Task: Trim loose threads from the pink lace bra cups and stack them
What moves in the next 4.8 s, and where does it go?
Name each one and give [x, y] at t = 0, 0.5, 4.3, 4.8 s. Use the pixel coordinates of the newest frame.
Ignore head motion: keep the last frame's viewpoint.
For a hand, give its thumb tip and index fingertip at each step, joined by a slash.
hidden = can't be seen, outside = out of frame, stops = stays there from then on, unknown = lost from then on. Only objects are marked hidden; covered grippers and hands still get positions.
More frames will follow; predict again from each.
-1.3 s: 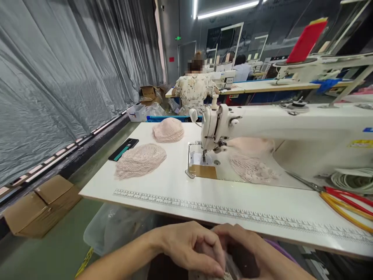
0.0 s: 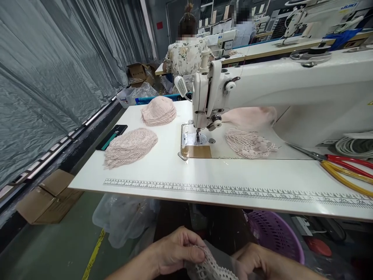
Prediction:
pink lace bra cup with sheer mesh: [214, 266] [222, 267] [201, 245] [204, 240]
left hand: [205, 257]/[210, 260] [211, 270]/[219, 263] [196, 260]/[214, 251] [202, 243]/[203, 251]

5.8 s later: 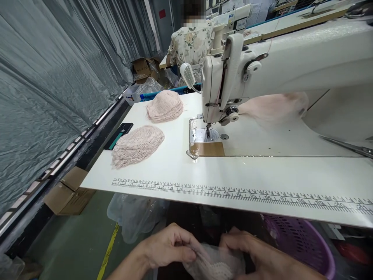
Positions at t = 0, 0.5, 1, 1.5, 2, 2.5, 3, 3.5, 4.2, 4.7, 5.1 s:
pink lace bra cup with sheer mesh: [214, 264] [218, 269] [214, 270] outside [218, 279] [218, 277] [215, 271] [215, 271] [214, 276] [212, 275] [217, 270]
left hand: [199, 259]/[208, 258] [214, 272]/[214, 267] outside/[211, 271] outside/[209, 277] outside/[205, 278] outside/[216, 276] outside/[210, 266] outside/[210, 267] outside/[210, 276] outside/[210, 277] outside/[218, 277]
right hand: outside/[224, 265] [224, 263]/[231, 276] outside outside outside outside [221, 279]/[234, 278] outside outside outside unknown

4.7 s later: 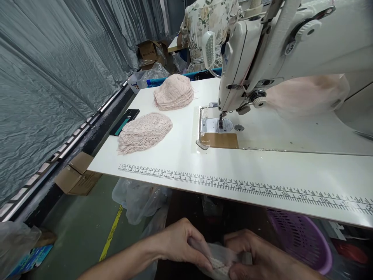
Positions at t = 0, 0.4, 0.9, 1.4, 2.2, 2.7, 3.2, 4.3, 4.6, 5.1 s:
pink lace bra cup with sheer mesh: [218, 261] [224, 258] [228, 264] [215, 255] [215, 254] [187, 241] [184, 240] [201, 261] [204, 269] [209, 272]
left hand: outside/[215, 263] outside/[223, 264] [203, 265]/[199, 257] [193, 252]/[189, 252] [184, 256]/[177, 259] [172, 241]/[167, 248] [172, 241]/[169, 249] outside/[183, 274] outside/[189, 277] outside/[203, 274]

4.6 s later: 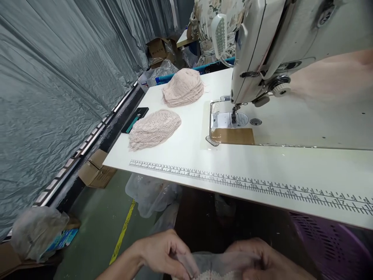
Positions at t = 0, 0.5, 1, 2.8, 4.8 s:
pink lace bra cup with sheer mesh: [214, 268] [219, 272] [218, 267] [191, 211] [218, 247]
left hand: outside/[198, 274] outside/[213, 273] outside/[214, 267] [199, 198]/[196, 205] [215, 255]/[206, 249]
right hand: [241, 279]/[224, 270] outside/[228, 279] outside/[229, 276] [199, 233]/[190, 209] unknown

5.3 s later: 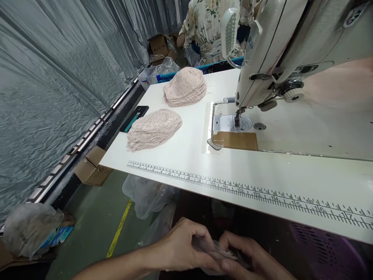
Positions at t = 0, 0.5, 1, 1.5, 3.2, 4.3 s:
pink lace bra cup with sheer mesh: [219, 257] [221, 266] [227, 269] [231, 267] [226, 268] [225, 272]
left hand: [223, 272]/[212, 258] [217, 264]/[217, 263] [215, 266]/[223, 271] [224, 272]/[229, 271] outside/[223, 269] outside/[219, 274]

